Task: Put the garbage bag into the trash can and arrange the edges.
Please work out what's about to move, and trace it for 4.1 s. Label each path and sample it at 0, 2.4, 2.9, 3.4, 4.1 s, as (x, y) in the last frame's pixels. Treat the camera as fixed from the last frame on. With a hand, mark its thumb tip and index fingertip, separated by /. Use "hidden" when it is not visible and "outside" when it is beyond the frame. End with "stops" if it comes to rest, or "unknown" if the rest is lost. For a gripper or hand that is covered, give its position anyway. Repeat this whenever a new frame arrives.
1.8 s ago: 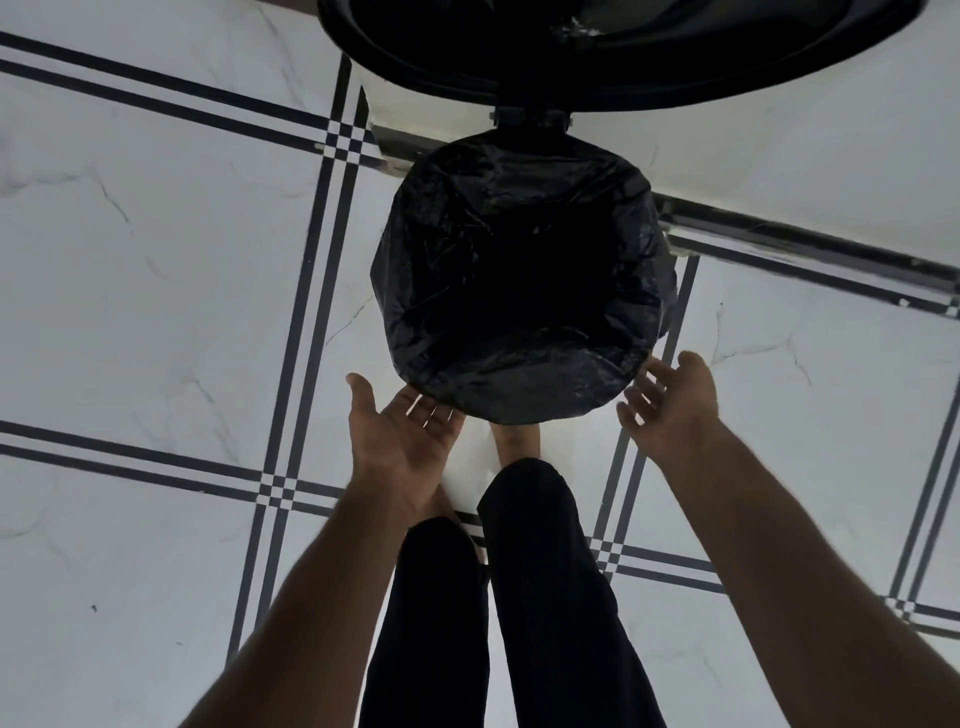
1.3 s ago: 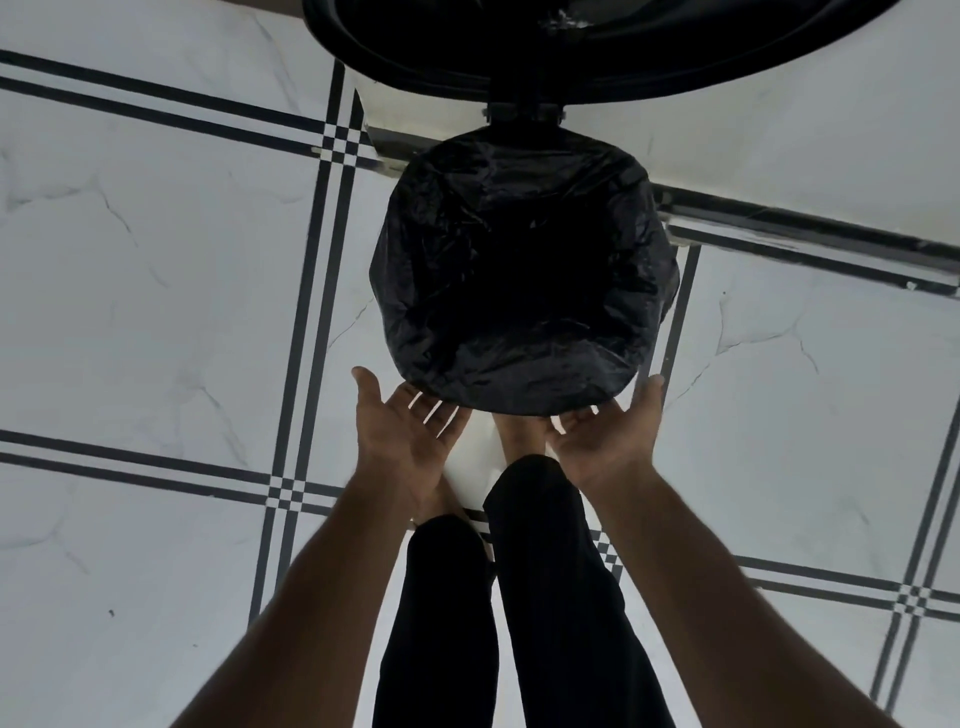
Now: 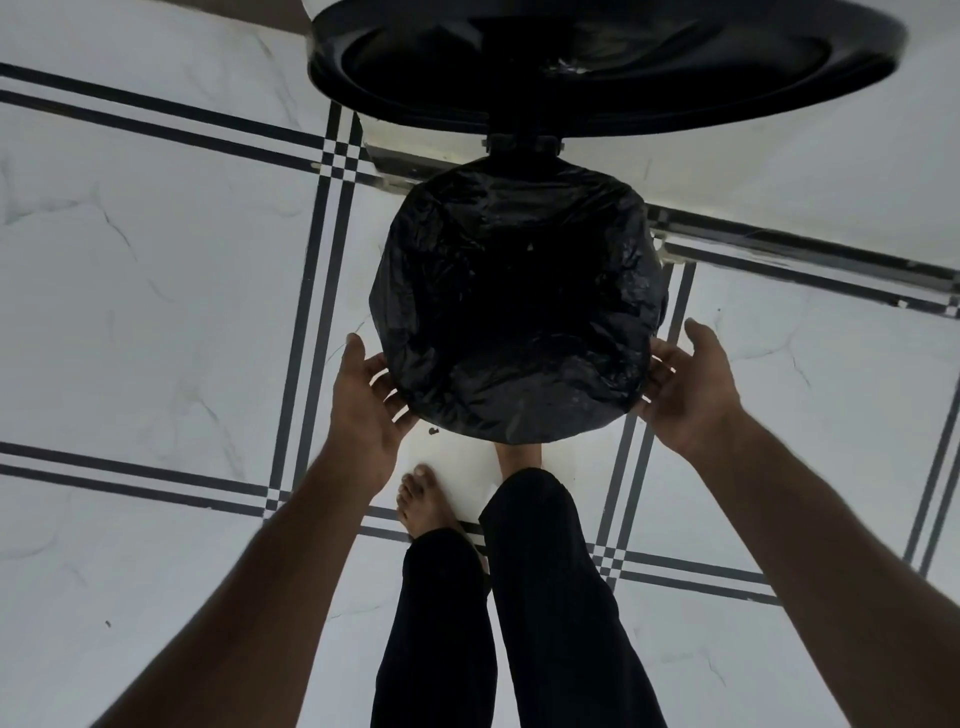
left hand: (359, 337)/(404, 349) (357, 344)/(392, 349) (394, 390)/(434, 392) (385, 397)/(446, 404) (368, 387)/(444, 401)
right hand: (678, 323)/(640, 346) (688, 285)/(693, 282) (642, 376)/(641, 384) (647, 366)/(626, 366) (487, 298)/(479, 279)

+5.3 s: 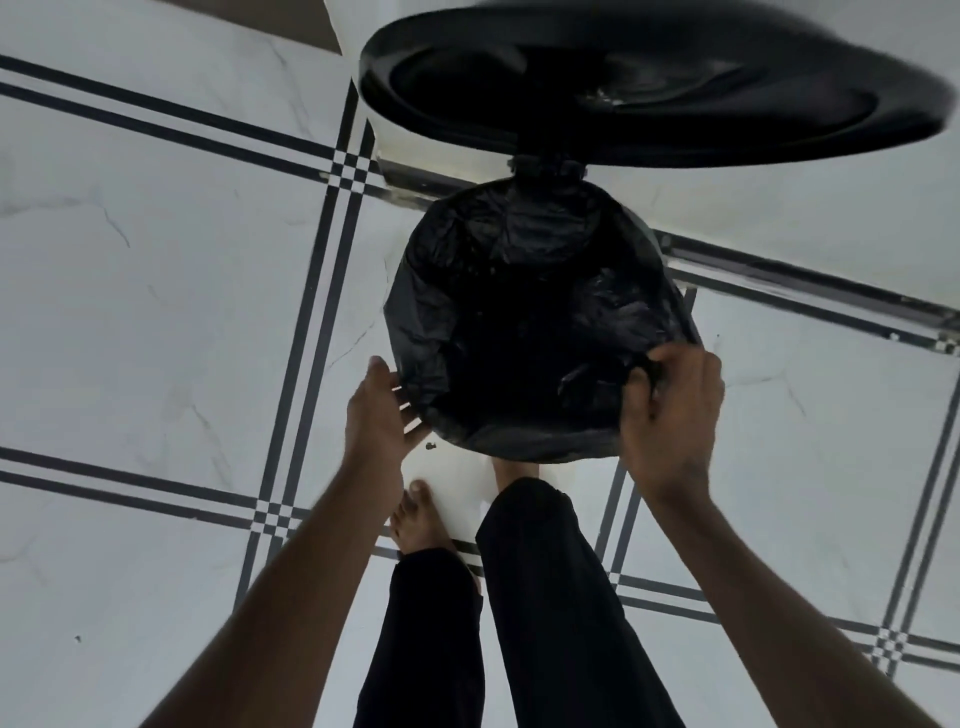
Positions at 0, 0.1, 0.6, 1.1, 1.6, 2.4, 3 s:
left hand: (376, 362)/(414, 374) (380, 377)/(422, 388) (380, 400)/(448, 426) (392, 389)/(452, 416) (421, 244)/(417, 219) (392, 480)/(374, 465) (390, 312)/(356, 288)
right hand: (642, 378)/(650, 361) (672, 391)/(670, 381) (643, 387)/(621, 377) (681, 341)/(685, 333) (629, 243)/(637, 239) (627, 215)/(622, 202) (643, 369)/(700, 327)

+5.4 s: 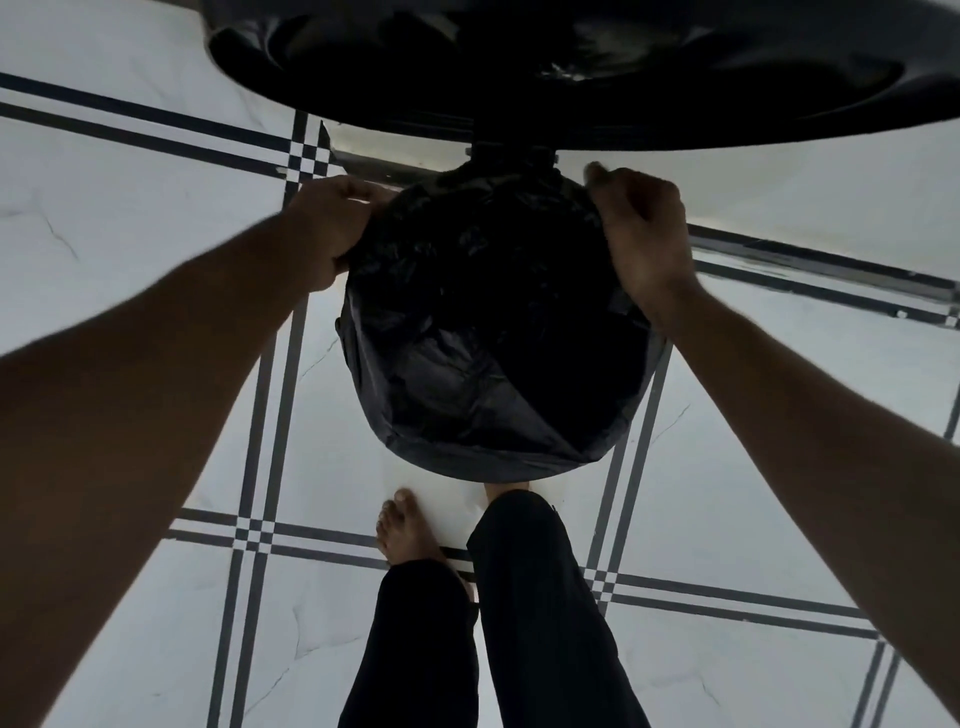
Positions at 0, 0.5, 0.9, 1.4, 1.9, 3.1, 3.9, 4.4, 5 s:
black garbage bag: (502, 320) (501, 322) (511, 319) (512, 320) (518, 318) (521, 321) (519, 326) (529, 319) (527, 315)
right hand: (593, 176)/(596, 227) (610, 157)/(616, 225) (620, 160)/(620, 222) (530, 291)/(515, 256) (437, 340)/(427, 348) (450, 357)/(448, 364) (617, 390)/(629, 360) (539, 367)/(538, 308) (443, 305)/(451, 302)

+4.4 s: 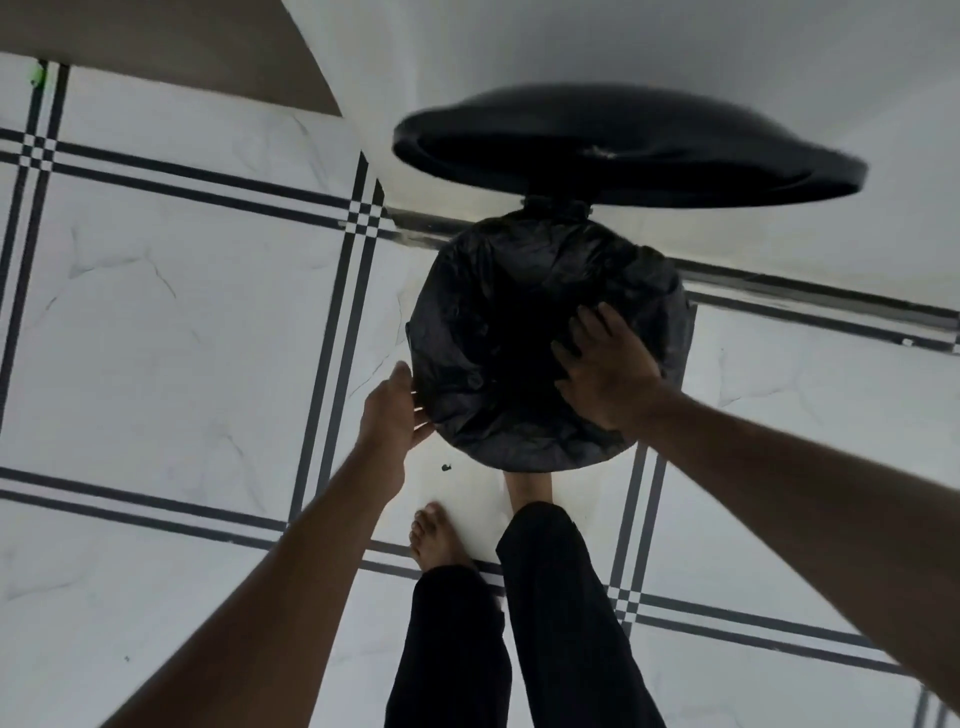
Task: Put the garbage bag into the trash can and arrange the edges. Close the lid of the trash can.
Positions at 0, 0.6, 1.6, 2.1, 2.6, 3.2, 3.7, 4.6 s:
black trash can lid: (627, 147) (627, 147) (627, 147) (627, 147) (627, 147) (627, 147) (627, 147) (590, 194)
left hand: (401, 368)/(433, 385) (396, 366)/(429, 388) (386, 385)/(438, 406) (391, 396)/(446, 414) (394, 393)/(440, 412) (393, 391)/(446, 410) (394, 392)/(447, 411) (387, 133)/(408, 165)
right hand: (557, 378)/(556, 330) (477, 324)/(483, 325) (641, 349)/(654, 323) (669, 339)/(669, 347) (674, 329)/(659, 329) (705, 277)/(649, 306) (683, 394)/(645, 393) (793, 213)/(788, 210)

